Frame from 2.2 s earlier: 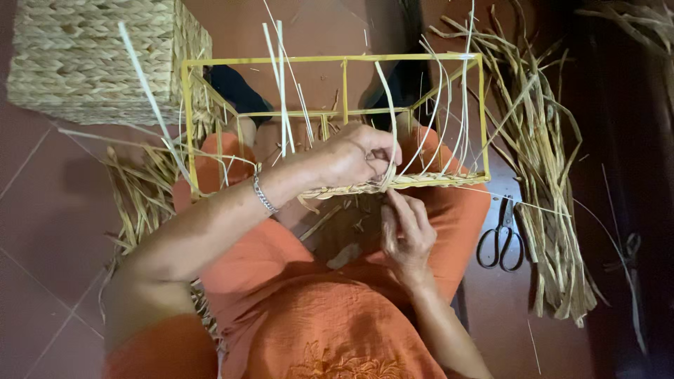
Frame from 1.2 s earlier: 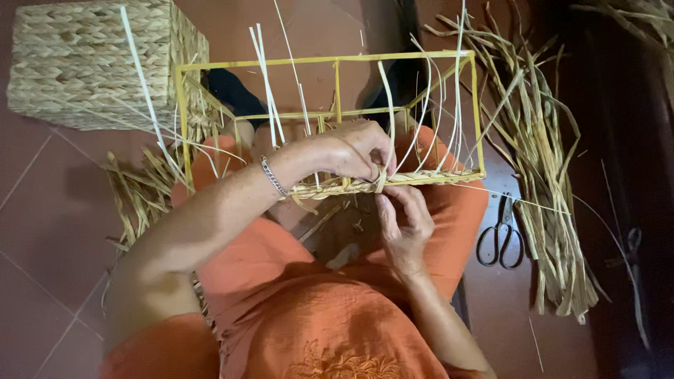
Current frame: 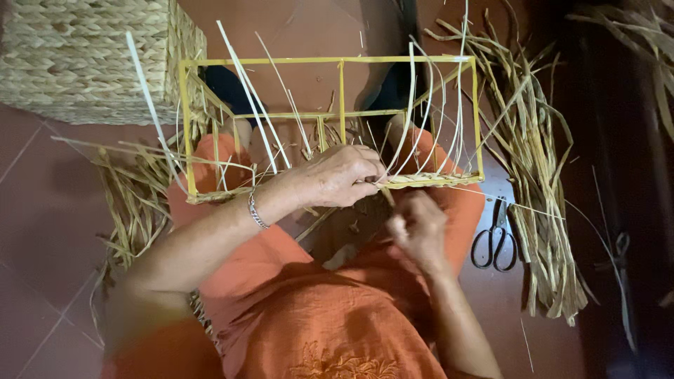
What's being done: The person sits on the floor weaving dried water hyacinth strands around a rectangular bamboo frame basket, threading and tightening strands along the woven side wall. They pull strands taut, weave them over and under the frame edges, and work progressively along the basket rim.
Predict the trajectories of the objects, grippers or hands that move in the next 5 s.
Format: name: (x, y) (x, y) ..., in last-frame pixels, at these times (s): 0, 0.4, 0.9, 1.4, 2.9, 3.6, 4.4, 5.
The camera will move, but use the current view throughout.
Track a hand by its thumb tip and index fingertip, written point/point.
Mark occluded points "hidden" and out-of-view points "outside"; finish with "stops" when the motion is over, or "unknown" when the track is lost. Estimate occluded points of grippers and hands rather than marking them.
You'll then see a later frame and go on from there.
yellow rectangular basket frame with woven side: (333, 126) (332, 125) (331, 122) (331, 123) (320, 118) (323, 120) stops
left hand: (377, 191)/(383, 183) (379, 187)/(372, 180) (374, 180)/(376, 174) (381, 177)/(389, 172) (381, 170)/(377, 157) (382, 163)/(386, 165) (397, 155)/(389, 161) (384, 181)/(385, 170)
right hand: (399, 214)/(403, 211) (397, 212)/(403, 195) (416, 186)/(411, 191) (403, 177)/(396, 168) (392, 175)/(391, 184) (383, 178)/(399, 176) (391, 186)/(398, 192) (384, 190)/(396, 184)

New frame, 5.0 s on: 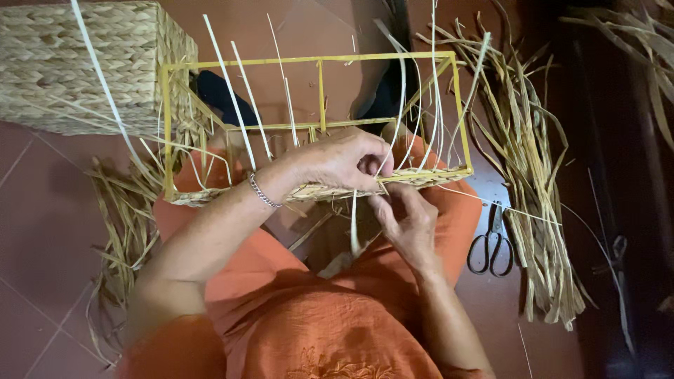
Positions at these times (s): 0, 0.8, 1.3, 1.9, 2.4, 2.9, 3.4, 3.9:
left hand: (377, 190)/(378, 178) (375, 179)/(375, 169) (383, 170)/(384, 158) (380, 170)/(378, 167) (384, 167)/(372, 158) (371, 177)/(375, 172) (380, 164)/(370, 162) (375, 164)/(378, 158)
right hand: (378, 198)/(389, 191) (394, 176)/(390, 176) (391, 181)/(395, 188) (387, 177)/(393, 183) (388, 174)/(394, 180) (380, 181)/(392, 179) (389, 177)/(394, 179) (471, 238)/(475, 238)

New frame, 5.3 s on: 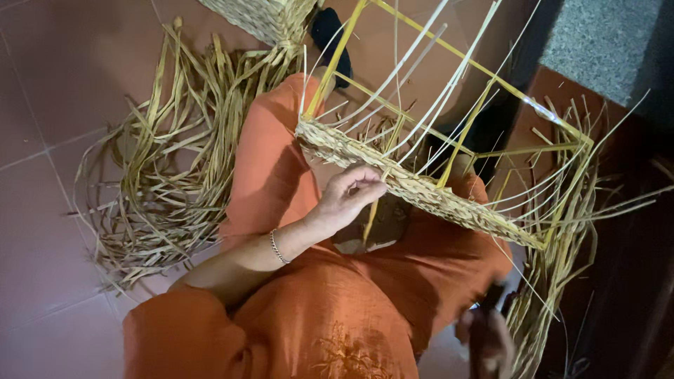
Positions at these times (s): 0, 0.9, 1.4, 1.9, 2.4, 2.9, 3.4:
black scissors: (487, 321) (410, 220) (402, 214) (402, 236) (476, 326) (469, 318) (476, 323)
short dried water hyacinth strand: (371, 218) (359, 203) (353, 203) (348, 204) (384, 212) (378, 222) (376, 218)
left hand: (385, 190)/(383, 187) (375, 190)/(368, 196) (370, 189)/(364, 195) (365, 186)/(362, 192) (359, 183)/(360, 183) (353, 188)/(360, 192) (349, 177)/(357, 183)
right hand: (500, 313)/(476, 301) (413, 230)/(389, 210) (402, 228)/(383, 202) (405, 247)/(400, 222) (469, 311)/(494, 317) (482, 307)/(497, 305) (368, 274)/(369, 261)

